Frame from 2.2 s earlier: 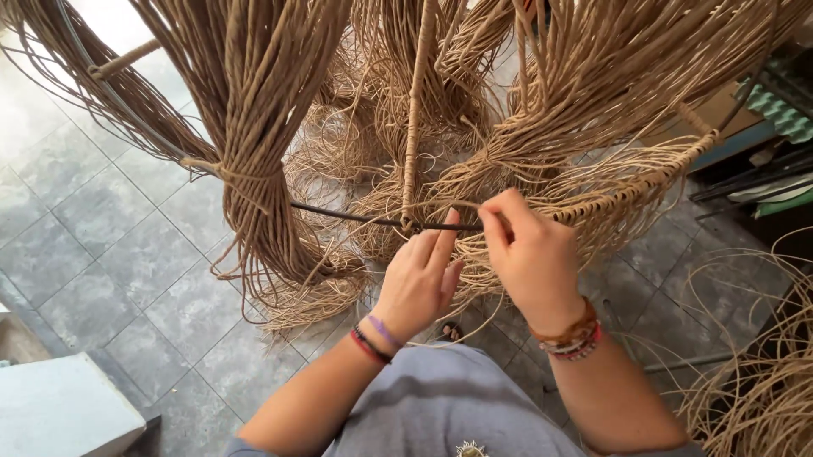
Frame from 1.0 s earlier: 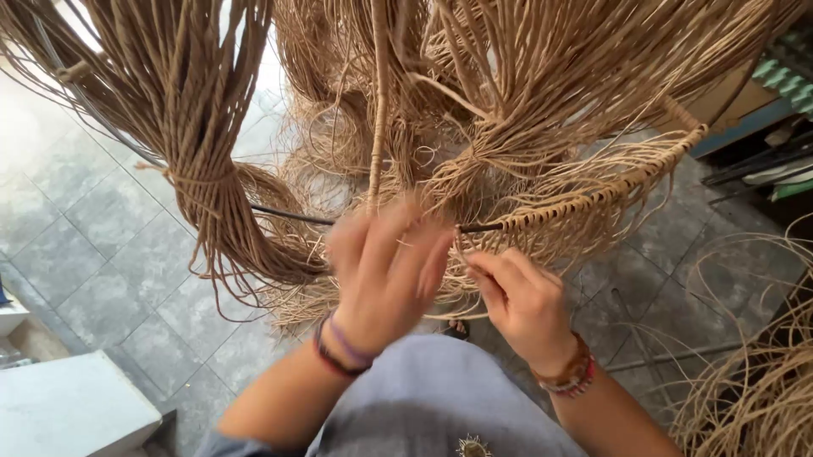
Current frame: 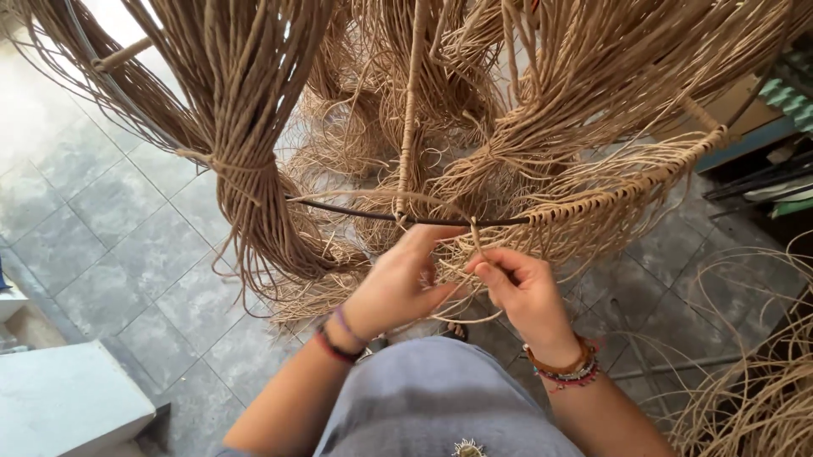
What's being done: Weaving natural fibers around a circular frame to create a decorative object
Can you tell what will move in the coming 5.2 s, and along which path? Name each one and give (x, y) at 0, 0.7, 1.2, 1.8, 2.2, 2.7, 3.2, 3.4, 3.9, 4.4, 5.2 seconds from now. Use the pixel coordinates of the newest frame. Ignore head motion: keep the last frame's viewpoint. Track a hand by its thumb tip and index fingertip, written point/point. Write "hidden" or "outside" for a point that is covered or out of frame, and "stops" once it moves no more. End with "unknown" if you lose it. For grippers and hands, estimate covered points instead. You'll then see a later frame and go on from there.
long tan fiber strand: (473, 246) (469, 264) (462, 270) (473, 255) (477, 261) (457, 253) (456, 244) (457, 242) (442, 264) (443, 263) (516, 229)
left hand: (457, 288)/(460, 230) (433, 295)/(439, 290) (381, 291)/(379, 291) (466, 271)/(460, 241) (454, 284)/(452, 238) (414, 183)/(421, 239) (388, 124)/(398, 174) (391, 126)/(407, 177) (423, 282)/(432, 304) (419, 289)/(419, 316) (516, 236)/(511, 225)
right hand: (478, 265)/(470, 263) (489, 269)/(477, 268) (481, 273)/(472, 275) (481, 272)/(464, 271) (484, 268)/(469, 263) (471, 257)/(465, 263) (469, 277)/(473, 291) (470, 277)/(473, 291) (459, 323)/(465, 325) (461, 235)/(476, 234) (535, 233)/(540, 215)

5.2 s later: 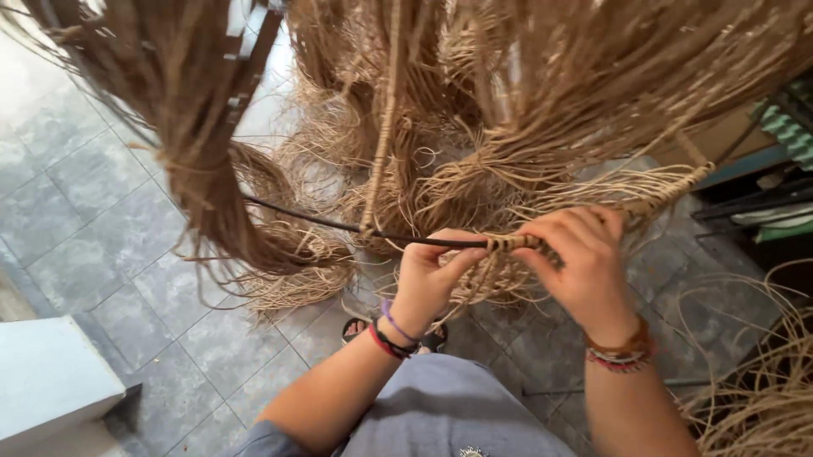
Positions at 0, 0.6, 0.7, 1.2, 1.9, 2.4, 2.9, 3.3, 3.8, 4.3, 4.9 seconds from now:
left hand: (492, 253)/(489, 241) (502, 360)/(498, 359) (538, 386)/(534, 384) outside outside outside outside outside outside outside outside
right hand: (512, 252)/(519, 234) (522, 342)/(522, 314) (558, 381)/(553, 359) outside outside outside outside outside outside outside outside

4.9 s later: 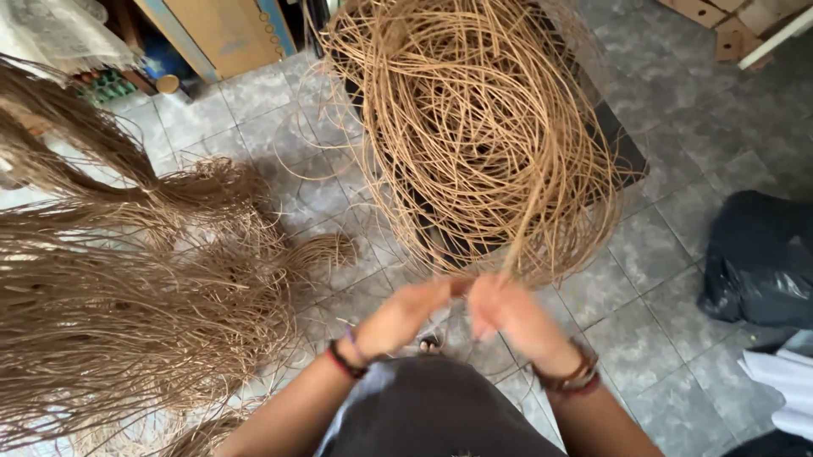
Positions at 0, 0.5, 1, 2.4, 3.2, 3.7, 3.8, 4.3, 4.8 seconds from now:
long tan fiber strand: (506, 269) (519, 241) (365, 303) outside outside outside outside outside outside
left hand: (457, 283)/(477, 276) (441, 316)/(460, 323) (363, 307)/(394, 312) outside outside outside outside outside outside
right hand: (471, 290)/(469, 319) (503, 235)/(490, 261) (422, 325)/(416, 330) outside outside outside outside outside outside

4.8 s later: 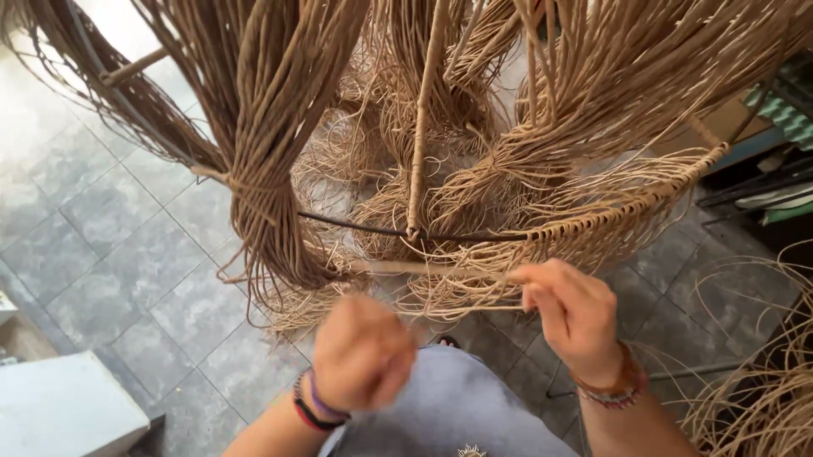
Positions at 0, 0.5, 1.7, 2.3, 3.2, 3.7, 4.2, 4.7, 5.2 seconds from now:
long tan fiber strand: (457, 272) (468, 244) (488, 274) (495, 279) (490, 278) (476, 286) (478, 277) (474, 267) (459, 270)
left hand: (401, 348)/(410, 348) (463, 254)/(466, 234) (483, 303)/(481, 296) (458, 302)/(449, 251) (467, 273)/(470, 257) (460, 336)/(467, 288) (449, 201)/(448, 259) (417, 145)/(432, 200) (422, 202)/(439, 239)
right hand: (539, 286)/(512, 279) (480, 253)/(477, 236) (489, 292)/(482, 304) (498, 288)/(486, 296) (493, 295)/(483, 305) (469, 299)/(464, 307) (488, 282)/(486, 287) (488, 296)/(473, 284) (463, 297)/(452, 301)

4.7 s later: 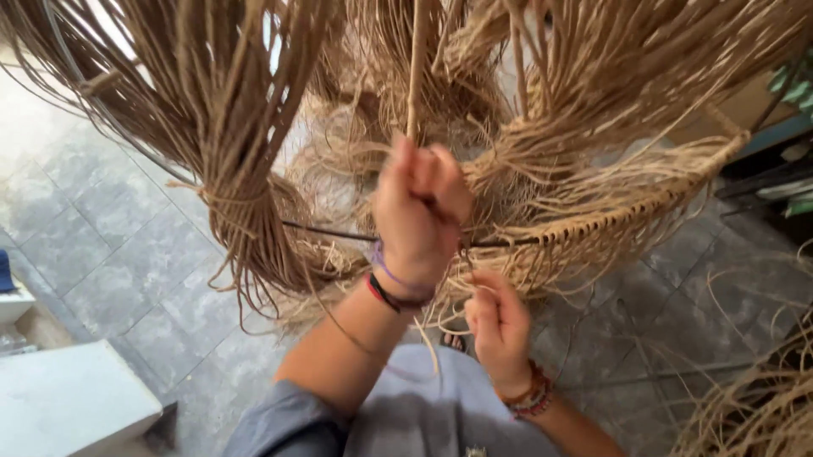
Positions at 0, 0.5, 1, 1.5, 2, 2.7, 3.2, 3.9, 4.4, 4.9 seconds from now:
long tan fiber strand: (465, 264) (449, 267) (428, 274) (427, 267) (499, 253) hidden hidden hidden hidden hidden
left hand: (399, 138)/(416, 196) (400, 200)/(422, 237) (398, 287)/(406, 320) (386, 345)/(426, 305) (495, 263)/(493, 245) (562, 388)/(541, 382) outside outside outside outside
right hand: (483, 293)/(468, 280) (457, 293)/(446, 297) (459, 261)/(458, 229) (454, 280)/(448, 234) (516, 258)/(522, 242) (577, 376)/(571, 347) outside outside outside outside

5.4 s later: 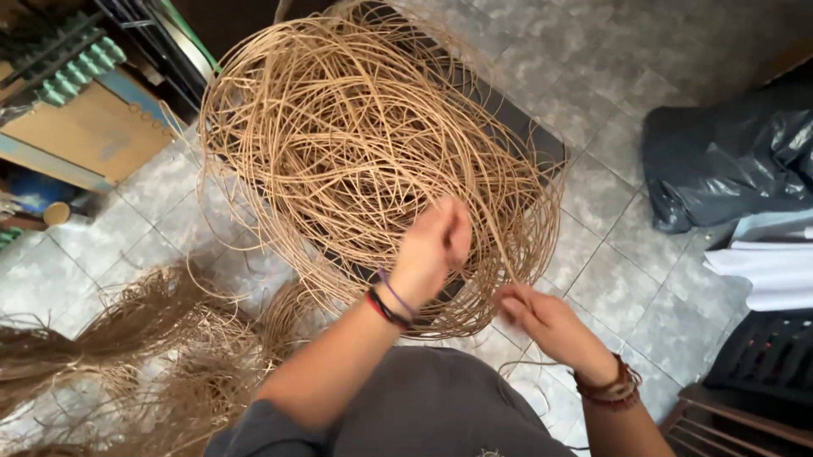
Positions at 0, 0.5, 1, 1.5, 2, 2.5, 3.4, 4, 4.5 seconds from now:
long tan fiber strand: (500, 264) (464, 244) (453, 232) (462, 224) (491, 249) (497, 291) (452, 435) outside outside
left hand: (444, 197)/(465, 225) (495, 304)/(476, 318) (436, 168)/(445, 193) (446, 172)/(474, 166) (471, 207)/(502, 221) (437, 238)/(484, 242) outside/(418, 380) outside outside
right hand: (497, 300)/(499, 306) (460, 252)/(442, 242) (474, 274)/(471, 291) (481, 241)/(461, 249) (520, 268)/(503, 270) (543, 320)/(524, 323) (479, 437)/(463, 450) outside outside

